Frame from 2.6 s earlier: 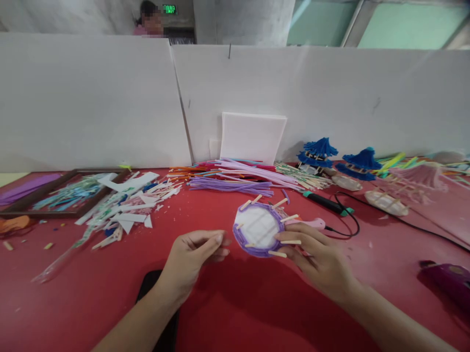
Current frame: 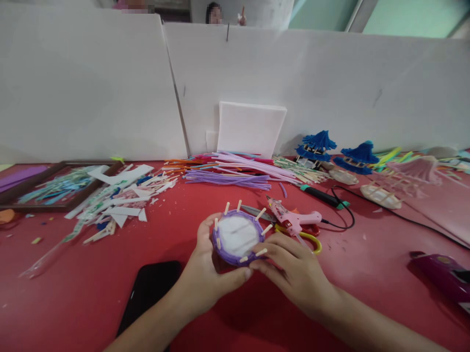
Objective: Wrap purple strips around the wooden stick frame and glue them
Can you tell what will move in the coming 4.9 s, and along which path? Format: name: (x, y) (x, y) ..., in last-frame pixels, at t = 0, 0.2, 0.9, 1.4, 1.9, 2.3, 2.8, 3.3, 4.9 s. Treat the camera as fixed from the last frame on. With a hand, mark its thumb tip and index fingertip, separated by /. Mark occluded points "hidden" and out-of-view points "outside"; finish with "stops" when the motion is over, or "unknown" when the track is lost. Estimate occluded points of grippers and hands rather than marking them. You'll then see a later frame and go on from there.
round purple and white frame with wooden sticks: (238, 237) (236, 237) (234, 238) (237, 242) (232, 237) (235, 239) (238, 242) (228, 234) (213, 219)
pink hot glue gun: (292, 219) (292, 219) (292, 219) (292, 219) (292, 219) (292, 219) (292, 219) (292, 219) (307, 243)
left hand: (252, 266)/(226, 216) (249, 267)/(226, 214) (247, 261)/(224, 213) (250, 272)/(226, 211) (245, 263)/(225, 216) (249, 269)/(226, 211) (249, 266)/(229, 209) (243, 254)/(214, 206) (223, 238)/(199, 203)
right hand: (257, 261)/(252, 254) (258, 261)/(249, 253) (259, 264)/(254, 254) (258, 269)/(252, 260) (258, 260)/(263, 261) (258, 265)/(258, 266) (259, 271)/(259, 276) (265, 269)/(259, 267) (297, 244)/(292, 230)

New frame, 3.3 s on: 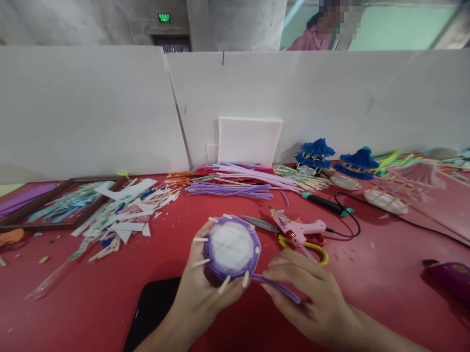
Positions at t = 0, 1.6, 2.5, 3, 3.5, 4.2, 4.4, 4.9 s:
round purple and white frame with wooden sticks: (231, 247) (216, 232) (224, 237) (224, 238) (225, 239) (220, 236) (217, 234) (222, 239)
pink hot glue gun: (296, 228) (312, 255) (304, 282) (306, 275) (312, 267) (283, 235) (279, 235) (289, 237)
left hand: (248, 268)/(217, 219) (227, 252)/(203, 216) (235, 260)/(210, 215) (234, 261)/(210, 217) (235, 264)/(210, 217) (232, 255)/(207, 215) (232, 250)/(205, 215) (239, 256)/(208, 217)
right hand: (270, 284)/(264, 282) (301, 256)/(295, 242) (298, 279)/(287, 269) (303, 274)/(295, 267) (304, 265)/(302, 265) (300, 240)/(287, 224) (303, 240)/(286, 226) (278, 278)/(264, 282)

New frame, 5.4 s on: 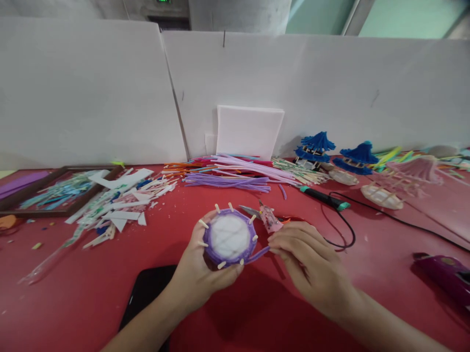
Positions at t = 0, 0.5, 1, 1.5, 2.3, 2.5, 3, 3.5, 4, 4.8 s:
round purple and white frame with wooden sticks: (230, 238) (233, 242) (237, 248) (239, 257) (233, 239) (234, 242) (233, 241) (232, 241) (234, 240) (249, 221)
left hand: (246, 262)/(222, 208) (247, 267)/(226, 213) (241, 275)/(228, 219) (240, 288)/(236, 226) (246, 265)/(216, 209) (249, 270)/(219, 209) (247, 268)/(218, 210) (245, 269)/(218, 209) (248, 273)/(222, 212) (215, 231)/(210, 231)
right hand: (280, 246)/(269, 249) (279, 244)/(270, 251) (276, 251)/(266, 257) (270, 264)/(261, 268) (258, 261)/(247, 256) (258, 265)/(247, 261) (257, 264)/(246, 263) (257, 262)/(250, 259) (258, 265)/(257, 261) (271, 247)/(262, 244)

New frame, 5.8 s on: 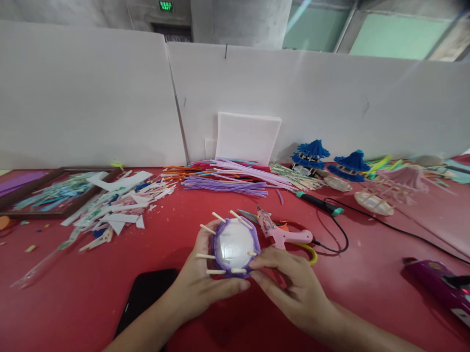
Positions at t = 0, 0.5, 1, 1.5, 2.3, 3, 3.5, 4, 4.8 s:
round purple and white frame with wooden sticks: (236, 245) (234, 246) (229, 241) (223, 235) (212, 225) (217, 229) (218, 230) (218, 231) (229, 240)
pink hot glue gun: (281, 234) (281, 234) (281, 234) (281, 234) (302, 248) (292, 270) (297, 263) (282, 234) (260, 253)
left hand: (248, 280)/(226, 225) (246, 275)/(222, 219) (240, 264)/(212, 216) (237, 261)/(210, 215) (224, 243)/(197, 207) (228, 251)/(206, 211) (228, 254)/(206, 210) (229, 252)/(202, 209) (244, 266)/(217, 219)
right hand: (257, 272)/(249, 269) (258, 272)/(256, 272) (258, 286)/(253, 284) (261, 279)/(250, 272) (296, 254)/(287, 233) (293, 277)/(282, 268) (296, 267)/(292, 269) (287, 244)/(277, 226) (262, 269)/(256, 273)

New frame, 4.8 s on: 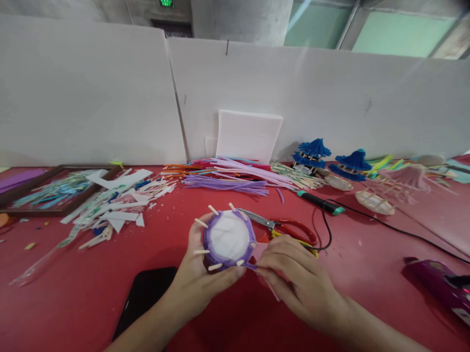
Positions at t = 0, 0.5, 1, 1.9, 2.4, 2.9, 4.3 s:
round purple and white frame with wooden sticks: (229, 239) (234, 243) (239, 250) (252, 229) (252, 223) (240, 242) (213, 224)
left hand: (244, 264)/(217, 217) (249, 272)/(226, 215) (251, 284)/(232, 217) (243, 259)/(230, 229) (209, 223)/(209, 226) (245, 282)/(215, 213) (223, 247)/(198, 209)
right hand: (263, 267)/(256, 272) (266, 262)/(259, 265) (263, 268)/(260, 258) (272, 248)/(267, 245) (274, 244)/(268, 241) (262, 262)/(252, 262) (305, 209)/(287, 204)

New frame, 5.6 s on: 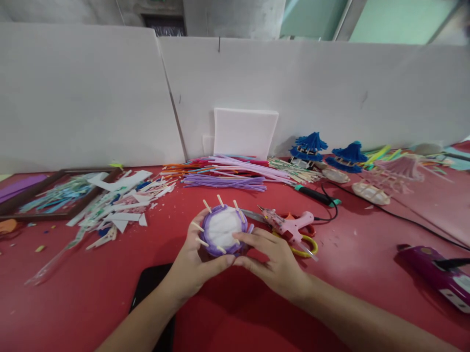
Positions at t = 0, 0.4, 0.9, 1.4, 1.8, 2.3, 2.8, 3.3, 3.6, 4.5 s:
round purple and white frame with wooden sticks: (225, 230) (233, 229) (244, 215) (242, 218) (244, 216) (243, 216) (242, 217) (242, 218) (242, 219) (230, 233)
short purple pipe cleaner piece: (250, 228) (259, 227) (273, 215) (272, 218) (274, 217) (273, 218) (272, 218) (273, 218) (272, 219) (259, 236)
left hand: (233, 252)/(212, 209) (236, 261)/(217, 209) (211, 226)/(208, 224) (214, 232)/(211, 232) (229, 268)/(232, 276) (225, 262)/(236, 270) (216, 249)/(220, 257) (205, 224)/(209, 225) (184, 209)/(174, 213) (241, 260)/(215, 209)
right hand: (236, 262)/(230, 238) (248, 246)/(240, 242) (256, 232)/(253, 227) (256, 236)/(252, 232) (258, 234)/(255, 229) (258, 235)/(254, 231) (257, 235)/(254, 231) (256, 237)/(252, 232) (256, 238)/(252, 234) (245, 257)/(238, 250)

